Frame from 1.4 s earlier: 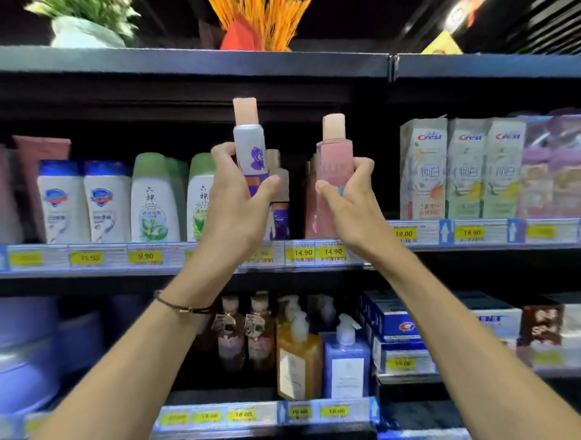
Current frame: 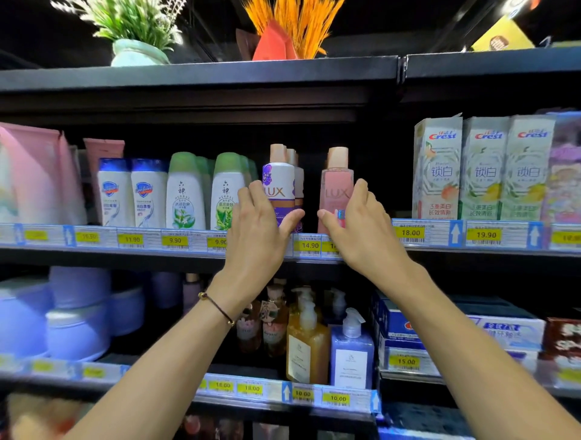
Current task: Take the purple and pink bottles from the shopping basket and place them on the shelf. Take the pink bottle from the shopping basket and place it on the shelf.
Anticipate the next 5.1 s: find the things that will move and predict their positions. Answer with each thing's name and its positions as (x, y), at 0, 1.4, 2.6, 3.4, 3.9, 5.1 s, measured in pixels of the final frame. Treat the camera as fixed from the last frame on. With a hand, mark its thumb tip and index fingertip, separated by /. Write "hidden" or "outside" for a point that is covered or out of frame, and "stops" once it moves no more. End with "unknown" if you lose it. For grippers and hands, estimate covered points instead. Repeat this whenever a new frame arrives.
left hand: (299, 209)/(267, 192) outside outside outside outside outside
right hand: (322, 210)/(356, 188) outside outside outside outside outside

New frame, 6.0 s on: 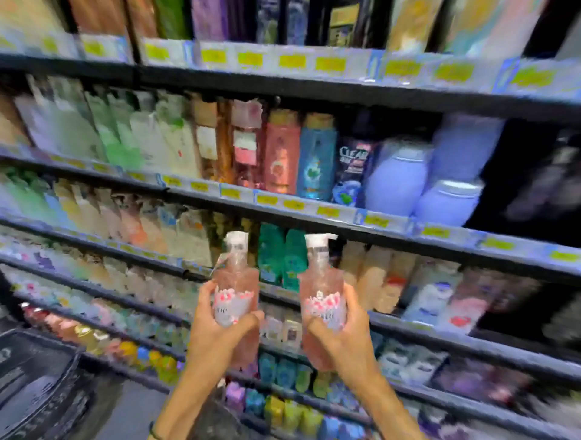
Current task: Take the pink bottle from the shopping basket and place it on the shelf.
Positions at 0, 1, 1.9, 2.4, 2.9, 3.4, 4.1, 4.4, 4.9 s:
pink floral pump bottle with shiny tag: (235, 302) (569, 269) (559, 227) (549, 225) (543, 228) (536, 222) outside outside (574, 210)
pink floral pump bottle: (322, 304) outside outside outside outside outside outside stops
left hand: (259, 320)/(233, 283) outside outside outside outside outside outside outside outside
right hand: (308, 319)/(317, 284) outside outside outside outside outside outside outside outside

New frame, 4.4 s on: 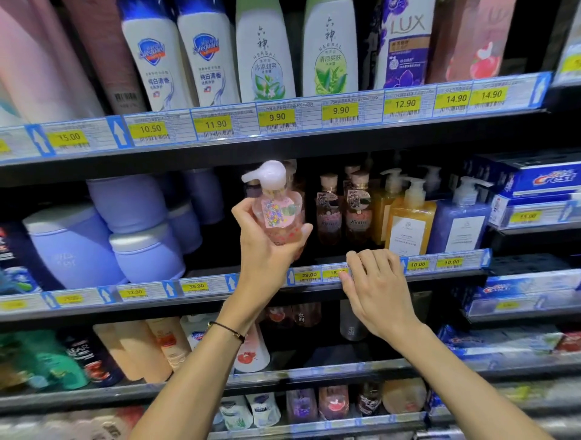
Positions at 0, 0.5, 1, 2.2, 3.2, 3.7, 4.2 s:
pink floral pump bottle with shiny tag: (278, 216) (284, 225) (290, 228) hidden hidden hidden hidden
left hand: (307, 228)/(266, 205) (317, 252)/(274, 229) (308, 263)/(281, 238) outside outside outside outside
right hand: (345, 269)/(356, 259) (345, 269)/(356, 256) (347, 268)/(357, 256) outside outside outside outside

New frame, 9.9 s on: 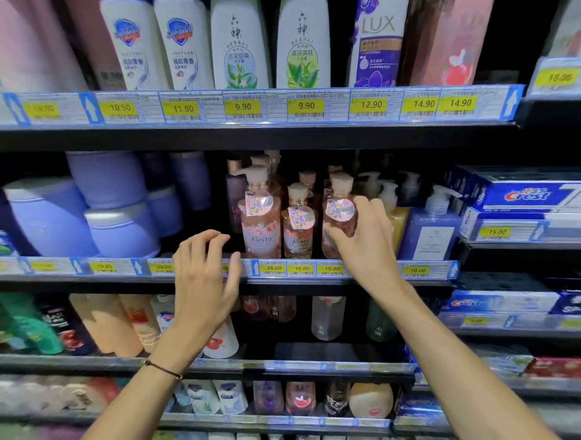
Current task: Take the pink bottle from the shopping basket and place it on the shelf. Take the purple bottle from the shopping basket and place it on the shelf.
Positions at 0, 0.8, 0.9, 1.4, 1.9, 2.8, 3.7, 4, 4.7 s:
left hand: (233, 254)/(224, 239) (230, 265)/(222, 249) (231, 266)/(221, 250) (233, 267)/(225, 251) (98, 358)/(92, 334) outside outside outside outside
right hand: (328, 225)/(346, 219) (333, 232)/(348, 222) (334, 236)/(348, 221) (333, 305)/(333, 277) (191, 356)/(191, 316) outside outside outside outside

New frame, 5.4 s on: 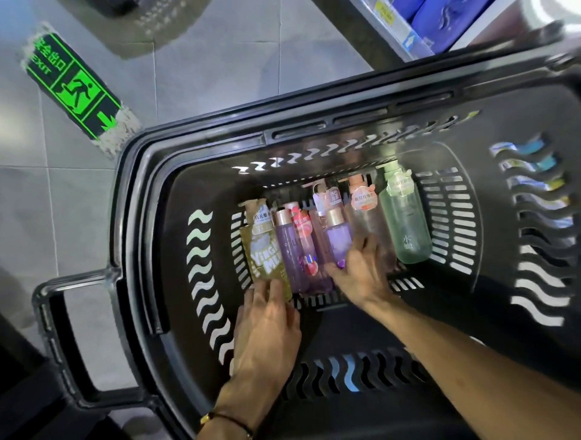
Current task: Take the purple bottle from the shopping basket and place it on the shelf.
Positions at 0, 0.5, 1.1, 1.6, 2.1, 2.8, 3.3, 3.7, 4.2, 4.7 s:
purple LUX bottle with gold cap: (290, 251) (307, 258) (312, 265) (326, 269) hidden hidden hidden hidden hidden hidden
purple LUX bottle with gold cap: (340, 243) (373, 220) (386, 222) (409, 243) hidden hidden hidden hidden hidden hidden
left hand: (291, 302)/(284, 277) (314, 244)/(294, 195) (311, 273)/(333, 218) (340, 238)/(330, 218) unknown
right hand: (324, 264)/(354, 244) (361, 237)/(381, 213) (369, 240)/(385, 219) (387, 255)/(401, 228) unknown

